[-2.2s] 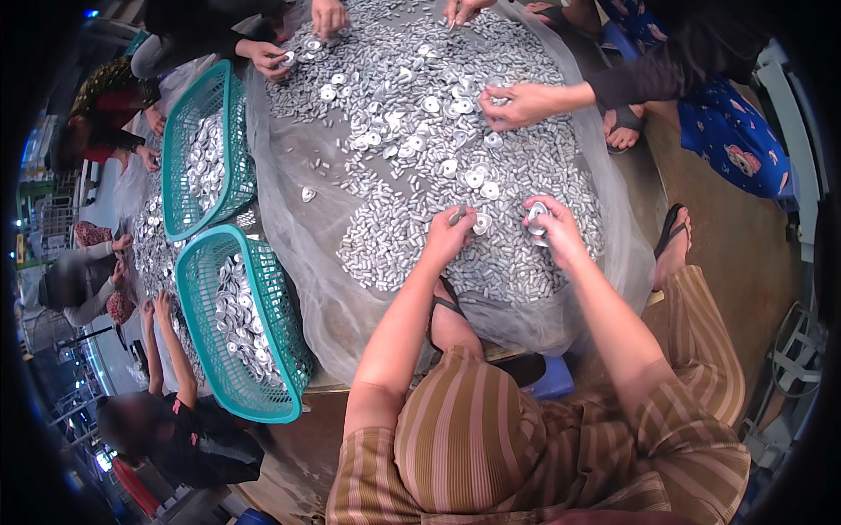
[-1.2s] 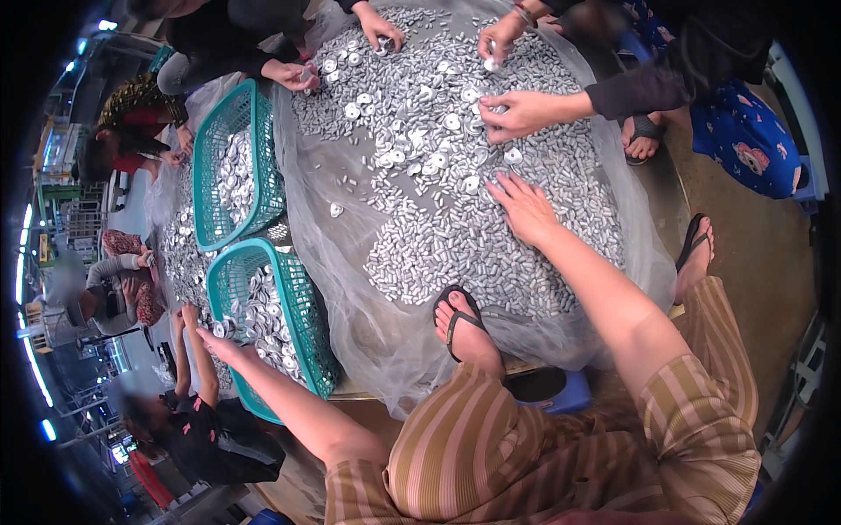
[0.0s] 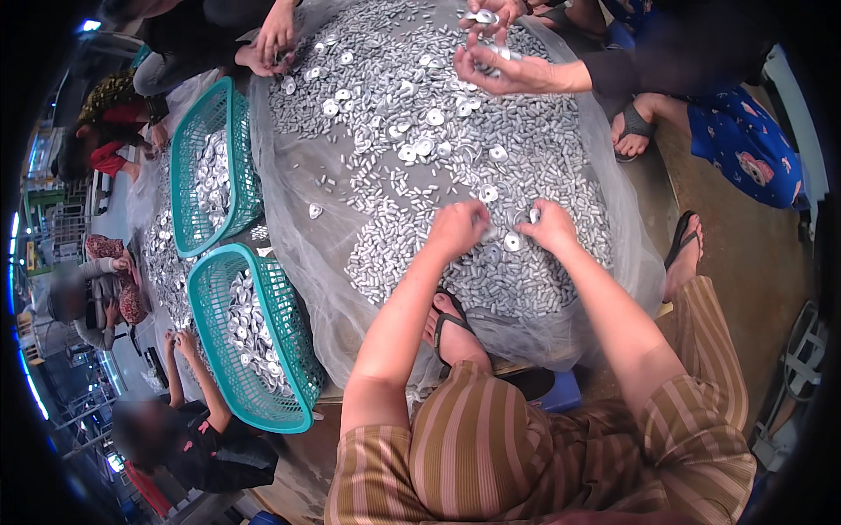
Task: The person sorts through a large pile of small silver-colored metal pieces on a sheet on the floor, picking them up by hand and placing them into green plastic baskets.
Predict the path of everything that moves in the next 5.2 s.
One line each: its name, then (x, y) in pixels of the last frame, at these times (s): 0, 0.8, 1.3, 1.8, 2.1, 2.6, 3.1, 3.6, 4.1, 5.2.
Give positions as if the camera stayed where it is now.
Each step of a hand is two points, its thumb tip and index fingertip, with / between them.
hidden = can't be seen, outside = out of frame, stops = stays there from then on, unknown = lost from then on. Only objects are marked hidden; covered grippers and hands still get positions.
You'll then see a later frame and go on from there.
handful of silver discs: hidden (455, 200) (458, 198) (437, 202) (436, 204) (433, 208) (420, 218) (406, 227) (392, 238) (447, 223)
handful of silver discs: (535, 214) (526, 216) (550, 217) (559, 205) (538, 211) (527, 219) (546, 223) (516, 185) (511, 191) (533, 212)
left hand: (484, 225)/(487, 205) (451, 203)/(453, 189) (457, 204)/(446, 200) (443, 201)/(444, 194) (459, 215)/(459, 199) (444, 208)/(431, 209) (319, 225)/(311, 208) (332, 231)/(331, 218) (386, 225)/(393, 223) (459, 232)/(453, 218)
right hand: (524, 225)/(538, 212) (520, 223)/(522, 209) (550, 205)/(549, 211) (548, 211)/(553, 198) (530, 216)/(525, 207) (522, 224)/(524, 211) (541, 210)/(537, 204) (513, 192)/(512, 172) (507, 203)/(513, 194) (514, 224)/(518, 218)

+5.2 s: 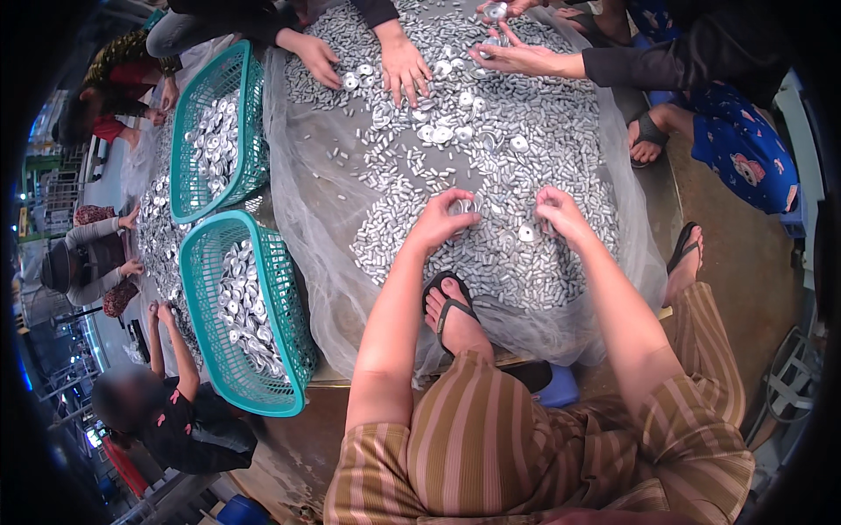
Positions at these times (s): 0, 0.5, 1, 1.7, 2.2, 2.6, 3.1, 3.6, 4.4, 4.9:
handful of silver discs: (463, 207) (491, 230) hidden hidden hidden hidden hidden hidden hidden hidden
handful of silver discs: (547, 205) (552, 221) (544, 225) (573, 224) (557, 217) (489, 237) hidden hidden hidden hidden
left hand: (474, 217)/(468, 203) (502, 238)/(493, 224) (237, 253)/(200, 256) (499, 226)/(497, 209) (498, 207)/(489, 195) (474, 221)/(494, 216) (214, 281)/(207, 279) (492, 268)/(512, 243) (527, 143)/(502, 110) (505, 183)/(502, 158)
right hand: (527, 215)/(531, 210) (546, 223)/(552, 217) (545, 240)/(550, 216) (572, 218)/(575, 218) (556, 215)/(560, 214) (484, 245)/(489, 232) (513, 269)/(506, 247) (571, 237)/(570, 220) (564, 244)/(566, 224) (566, 248)/(567, 224)

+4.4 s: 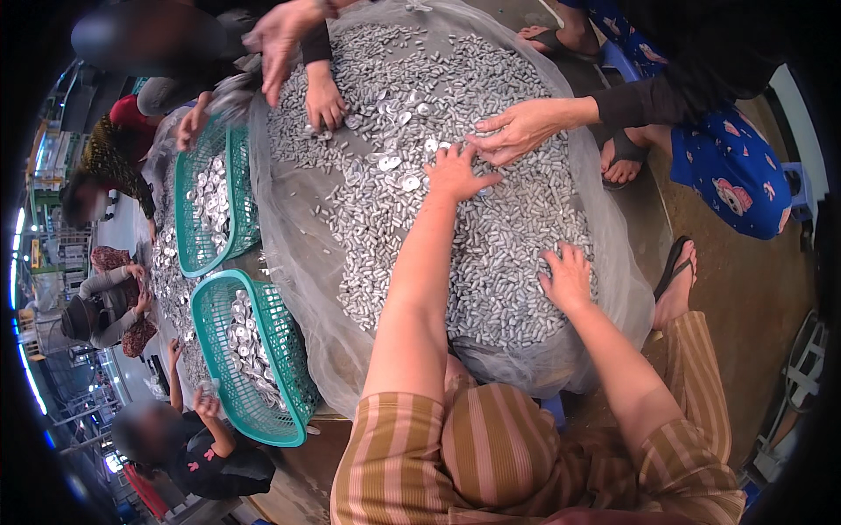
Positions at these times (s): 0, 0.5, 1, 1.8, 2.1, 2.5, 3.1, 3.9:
handful of silver discs: hidden hidden hidden hidden hidden hidden (439, 248) (417, 276)
handful of silver discs: hidden hidden hidden hidden hidden (522, 263) (527, 246) (517, 281)
left hand: (500, 181)/(474, 150) (479, 226)/(476, 200) (487, 269)/(483, 244) (487, 288)/(503, 255) (464, 254)/(462, 231) (465, 252)/(464, 244) (445, 252)/(430, 245) (425, 283)/(422, 267)
right hand: (546, 278)/(546, 257) (548, 282)/(548, 258) (536, 270)/(542, 248) (525, 260)/(527, 246) (505, 277)/(511, 257) (512, 271)/(515, 257) (520, 248)/(524, 241) (517, 302)/(513, 276)

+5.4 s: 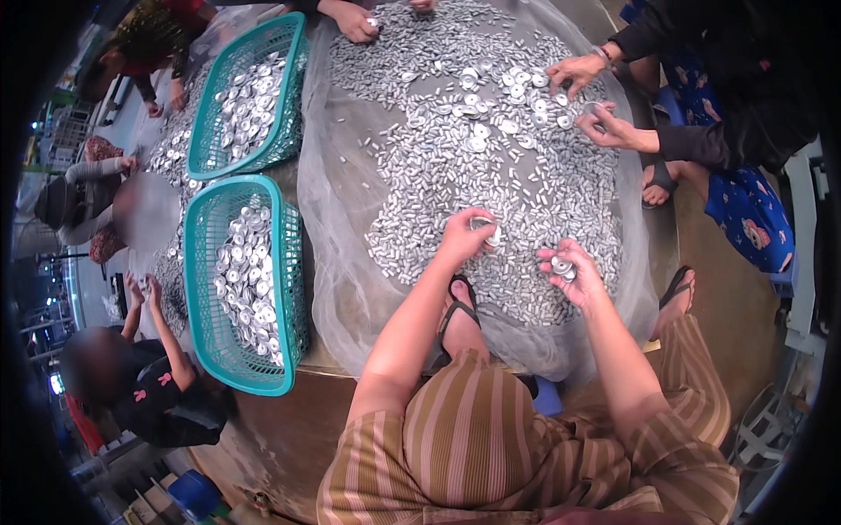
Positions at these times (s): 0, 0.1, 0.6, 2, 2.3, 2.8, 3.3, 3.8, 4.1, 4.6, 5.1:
handful of silver discs: hidden hidden hidden hidden hidden hidden hidden hidden hidden (466, 220) (492, 238)
handful of silver discs: hidden hidden hidden hidden hidden hidden hidden hidden (524, 217) (551, 240) (531, 233)
left hand: (492, 231)/(489, 219) (484, 227)/(481, 218) (268, 232)/(228, 242) (465, 244)/(468, 226) (437, 138)/(423, 119) (526, 148)/(507, 129) (501, 180)/(492, 161) (526, 172)/(531, 160) (499, 206)/(515, 199) (479, 228)/(475, 215) (503, 244)/(495, 236)
right hand: (560, 251)/(559, 247) (558, 249)/(556, 244) (550, 235)/(540, 235) (537, 263)/(537, 239) (546, 261)/(549, 238) (545, 269)/(549, 246) (552, 234)/(562, 208) (554, 217)/(550, 210) (525, 231)/(527, 214) (548, 238)/(546, 229) (526, 242)/(539, 227)

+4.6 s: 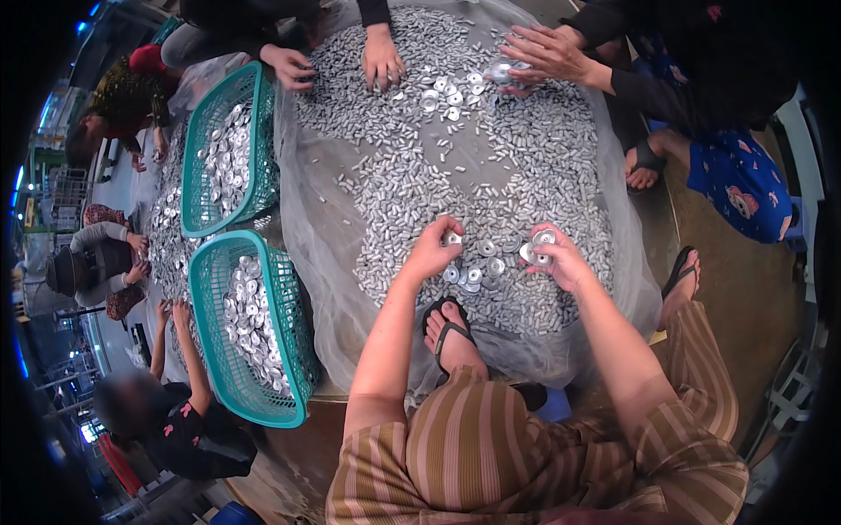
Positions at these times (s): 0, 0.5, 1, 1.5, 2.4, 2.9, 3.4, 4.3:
handful of silver discs: (451, 240) (480, 253) (436, 258) (469, 277) hidden hidden hidden hidden
handful of silver discs: (539, 247) (521, 241) (539, 248) (509, 242) (501, 274) (529, 255) (424, 282) hidden
left hand: (464, 246)/(459, 233) (492, 257)/(484, 251) (447, 267)/(444, 252) (474, 289)/(468, 263) (324, 277)/(301, 266) (456, 270)/(457, 258) (392, 266)/(411, 264) (495, 155)/(494, 142)
right hand: (535, 246)/(532, 236) (517, 251)/(528, 233) (539, 246)/(529, 230) (508, 249)/(512, 235) (502, 283)/(501, 268) (515, 265)/(516, 253) (465, 289)/(463, 260) (638, 241)/(654, 231)

